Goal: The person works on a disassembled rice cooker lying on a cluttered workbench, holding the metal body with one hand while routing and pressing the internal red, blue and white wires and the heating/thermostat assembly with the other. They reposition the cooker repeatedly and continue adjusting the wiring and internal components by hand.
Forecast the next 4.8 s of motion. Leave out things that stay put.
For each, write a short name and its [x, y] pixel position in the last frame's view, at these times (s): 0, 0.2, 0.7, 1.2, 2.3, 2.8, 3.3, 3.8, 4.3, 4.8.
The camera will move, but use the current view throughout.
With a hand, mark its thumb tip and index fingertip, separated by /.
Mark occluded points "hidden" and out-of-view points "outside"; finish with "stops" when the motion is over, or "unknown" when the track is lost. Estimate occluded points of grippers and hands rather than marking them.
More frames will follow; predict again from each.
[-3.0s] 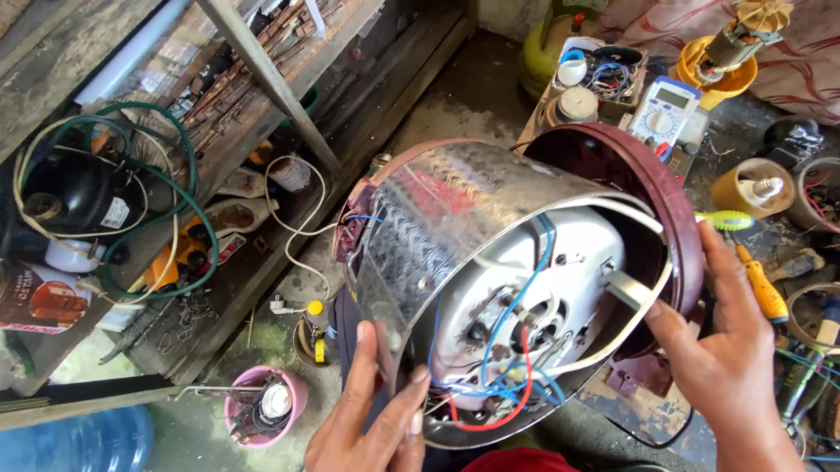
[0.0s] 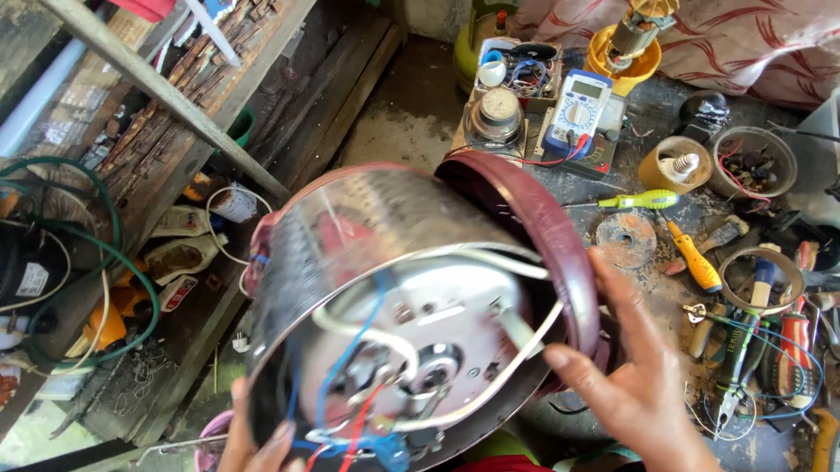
disassembled steel and maroon rice cooker: [423, 315] [437, 306] [425, 301] [423, 285] [432, 300] [434, 287] [301, 334] [450, 264] [422, 293] [416, 310]
left hand: [286, 450]/[261, 406] [318, 452]/[310, 393] [293, 437]/[317, 398] [292, 437]/[317, 396] [298, 428]/[317, 396] [288, 435]/[283, 399] [275, 434]/[280, 396] [281, 445]/[278, 403] [265, 446]/[281, 402] [270, 439]/[279, 388]
right hand: [554, 353]/[597, 254] [574, 325]/[612, 243] [578, 315]/[610, 231] [577, 312]/[611, 228] [579, 328]/[617, 243] [604, 316]/[631, 235] unknown

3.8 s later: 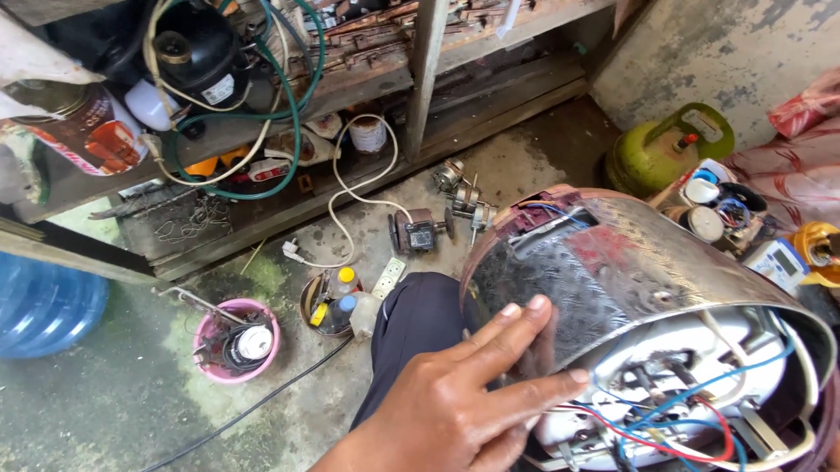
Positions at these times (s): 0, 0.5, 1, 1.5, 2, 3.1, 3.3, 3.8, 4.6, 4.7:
disassembled steel and maroon rice cooker: [652, 334] [647, 349] [667, 366] [669, 381] [662, 380] [651, 362] [652, 362] [673, 375] [678, 384] [678, 385]
left hand: [517, 405]/[581, 378] [501, 396]/[569, 375] [580, 408]/[660, 380] [567, 381]/[564, 380] [537, 399]/[562, 396] [577, 390]/[620, 386] [587, 405]/[606, 400] [593, 405]/[571, 406] [595, 404]/[582, 409] [592, 406]/[585, 411]
right hand: [785, 430]/outside outside/[824, 432] outside/[826, 450] outside/[829, 452] outside/[823, 459] outside/[824, 447] outside/[821, 446] outside/[828, 448] outside/[826, 448] outside/[827, 450]

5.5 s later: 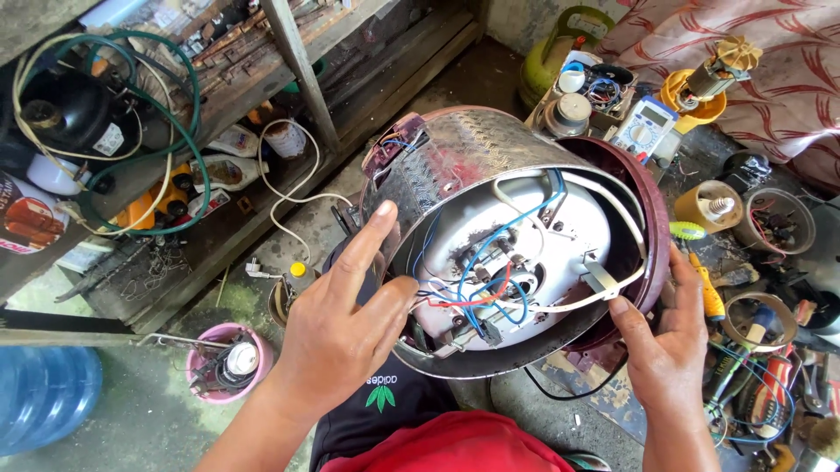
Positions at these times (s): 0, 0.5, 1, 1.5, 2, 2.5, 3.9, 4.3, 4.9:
left hand: [407, 289]/[408, 289] [399, 287]/[405, 292] [422, 304]/[417, 307] [434, 295]/[422, 296] [426, 282]/[415, 291] [426, 271]/[431, 266] [385, 266]/[416, 252] [390, 254]/[422, 230] [403, 233]/[406, 259]
right hand: [617, 300]/[666, 247] [618, 301]/[667, 247] [619, 300]/[669, 248] [622, 297]/[673, 244] [625, 292]/[671, 240] stops

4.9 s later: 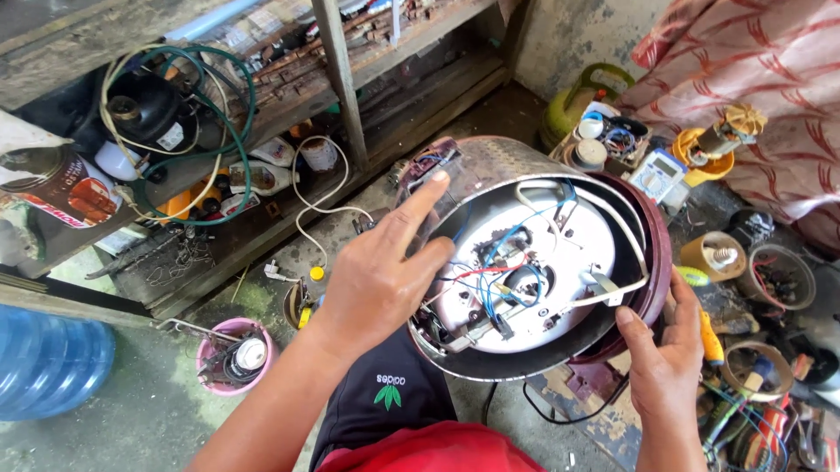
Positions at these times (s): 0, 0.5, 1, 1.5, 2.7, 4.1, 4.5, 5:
left hand: [433, 234]/[434, 257] [410, 260]/[423, 272] [429, 274]/[428, 279] [433, 278]/[435, 279] [434, 263]/[443, 267] [440, 261]/[442, 260] stops
right hand: [625, 311]/[669, 270] [624, 313]/[666, 270] [622, 314]/[665, 270] [620, 312]/[663, 271] [628, 301]/[670, 261] [627, 293]/[669, 253] stops

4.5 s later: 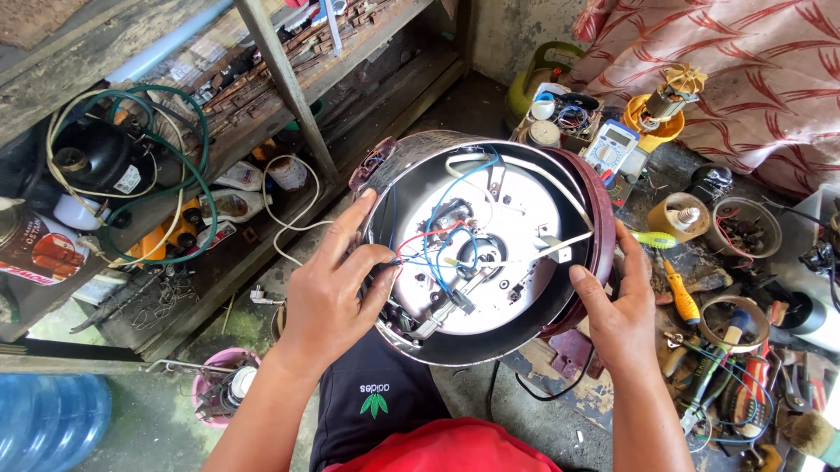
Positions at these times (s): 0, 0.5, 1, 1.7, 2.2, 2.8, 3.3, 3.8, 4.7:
left hand: [389, 263]/[389, 262] [389, 262]/[387, 263] [387, 271]/[384, 267] [421, 251]/[424, 237] [423, 247]/[431, 257] [434, 268]/[427, 259] [415, 240]/[411, 251] [393, 234]/[400, 243] [392, 265]/[391, 245]

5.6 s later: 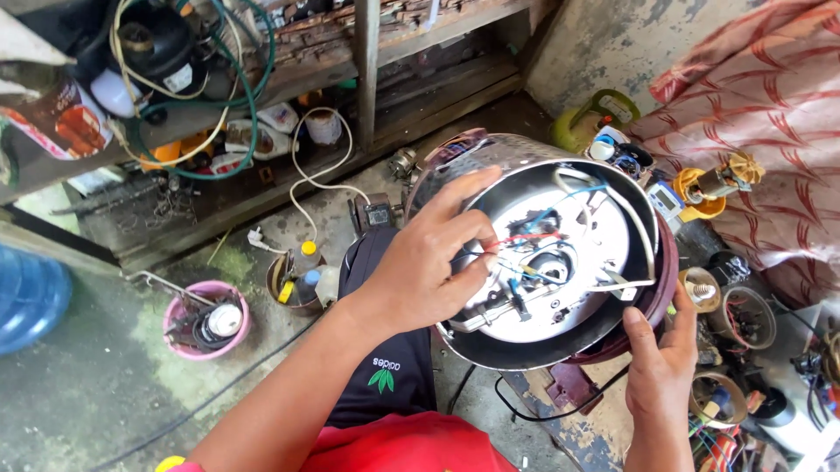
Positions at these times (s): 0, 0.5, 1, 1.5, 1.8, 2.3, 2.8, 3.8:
disassembled steel and maroon rice cooker: [541, 249] [520, 241] [526, 241] [535, 241] [558, 246] [593, 251] [597, 251] [590, 251]
left hand: [479, 257]/[487, 257] [491, 245]/[494, 245] [541, 233]/[540, 236] [585, 234]/[583, 237] [592, 234]/[591, 236] [590, 239]/[584, 244] [580, 256]/[572, 258] [570, 255]/[564, 256]
right hand: [633, 311]/[670, 279] [632, 309]/[670, 277] [645, 304]/[680, 284] [650, 319]/[700, 298] [611, 299]/[613, 285] [591, 289]/[596, 286] [579, 287]/[582, 286] [575, 292]/[586, 274]

